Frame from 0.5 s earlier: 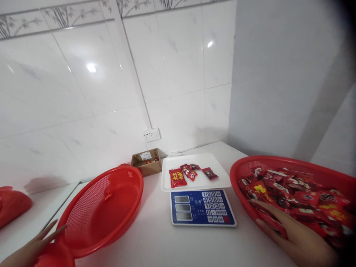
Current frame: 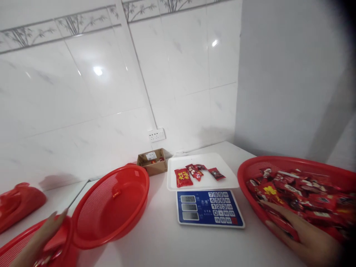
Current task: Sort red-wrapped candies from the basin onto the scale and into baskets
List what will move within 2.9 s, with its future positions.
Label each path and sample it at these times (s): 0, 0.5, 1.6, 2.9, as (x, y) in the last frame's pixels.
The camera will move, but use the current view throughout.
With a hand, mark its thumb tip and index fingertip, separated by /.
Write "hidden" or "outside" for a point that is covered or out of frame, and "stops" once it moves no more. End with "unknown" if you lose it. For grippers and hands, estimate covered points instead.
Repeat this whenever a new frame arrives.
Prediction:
red plastic basket: (111, 205) (114, 208) (118, 215) (118, 215)
red packet with yellow lettering: (183, 177) (183, 177) (180, 174) (139, 203)
bunch of small red and white candies: (195, 171) (195, 171) (196, 166) (152, 199)

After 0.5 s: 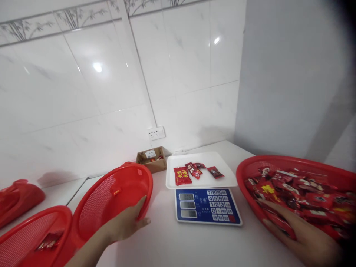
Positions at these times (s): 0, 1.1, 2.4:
red plastic basket: (113, 204) (117, 211) (117, 211)
red packet with yellow lettering: (182, 176) (179, 172) (138, 200)
bunch of small red and white candies: (194, 170) (195, 164) (151, 196)
left hand: (147, 215)/(147, 200) (198, 165)/(195, 163) (212, 175)/(217, 176)

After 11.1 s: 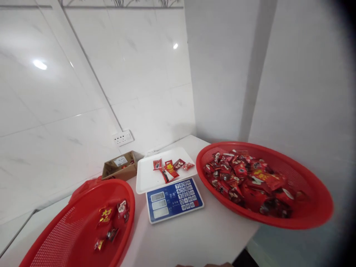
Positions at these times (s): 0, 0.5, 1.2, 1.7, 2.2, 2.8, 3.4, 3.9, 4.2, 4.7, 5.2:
red plastic basket: (83, 230) (83, 230) (83, 230) (78, 241) (76, 247) (79, 241) stops
long red and yellow packet: (170, 171) (170, 171) (170, 171) (170, 171) (170, 171) (170, 171) (167, 170) (158, 174) (159, 174) (158, 173) (160, 168)
red packet with black character: (157, 165) (157, 165) (157, 165) (157, 165) (157, 165) (157, 165) (157, 165) (158, 163) (159, 163) (156, 162) (155, 158)
dark red packet with white picture: (179, 164) (179, 164) (179, 164) (179, 164) (179, 164) (179, 164) (179, 164) (179, 164) (179, 164) (165, 164) (164, 161)
small red and white patterned candy: (188, 166) (188, 166) (188, 166) (188, 166) (188, 166) (188, 166) (188, 166) (188, 166) (184, 167) (167, 168) (169, 162)
small dark red candy packet: hidden hidden (172, 232) (159, 223) hidden hidden hidden hidden hidden hidden hidden

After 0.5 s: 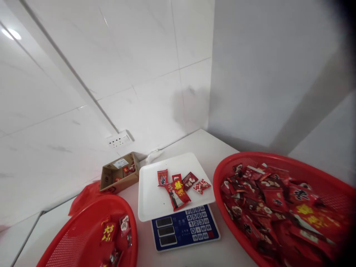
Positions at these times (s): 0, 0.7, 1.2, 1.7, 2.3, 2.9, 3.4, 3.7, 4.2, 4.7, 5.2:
red plastic basket: (92, 237) (92, 237) outside outside outside stops
long red and yellow packet: (179, 190) (179, 190) (179, 190) (179, 190) (179, 190) (174, 189) (164, 193) (164, 193) (164, 192) (166, 194) (169, 237)
dark red packet with white picture: (190, 181) (190, 181) (190, 181) (190, 181) (190, 181) (190, 181) (190, 181) (190, 181) (172, 181) stops
small red and white patterned candy: (201, 186) (201, 186) (201, 186) (201, 186) (201, 186) (201, 186) (201, 186) (197, 187) (175, 188) (178, 189) (179, 192)

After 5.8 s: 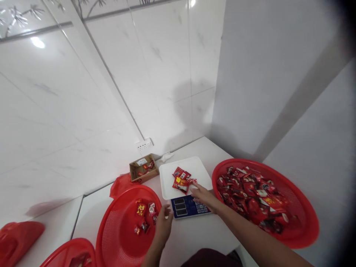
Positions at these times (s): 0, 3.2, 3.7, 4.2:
red plastic basket: (130, 228) hidden hidden (117, 213)
right hand: (190, 188)/(189, 184) (215, 215)/(212, 212) (226, 199)/(221, 196) (228, 195)/(226, 191)

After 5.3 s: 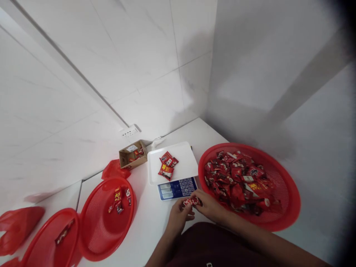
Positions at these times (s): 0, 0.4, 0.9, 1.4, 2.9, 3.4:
left hand: (192, 202)/(191, 200) (197, 207)/(195, 208) (192, 202)/(192, 204) stops
right hand: (195, 203)/(192, 202) (196, 208)/(197, 205) (223, 178)/(220, 172) (237, 168)/(233, 165) unknown

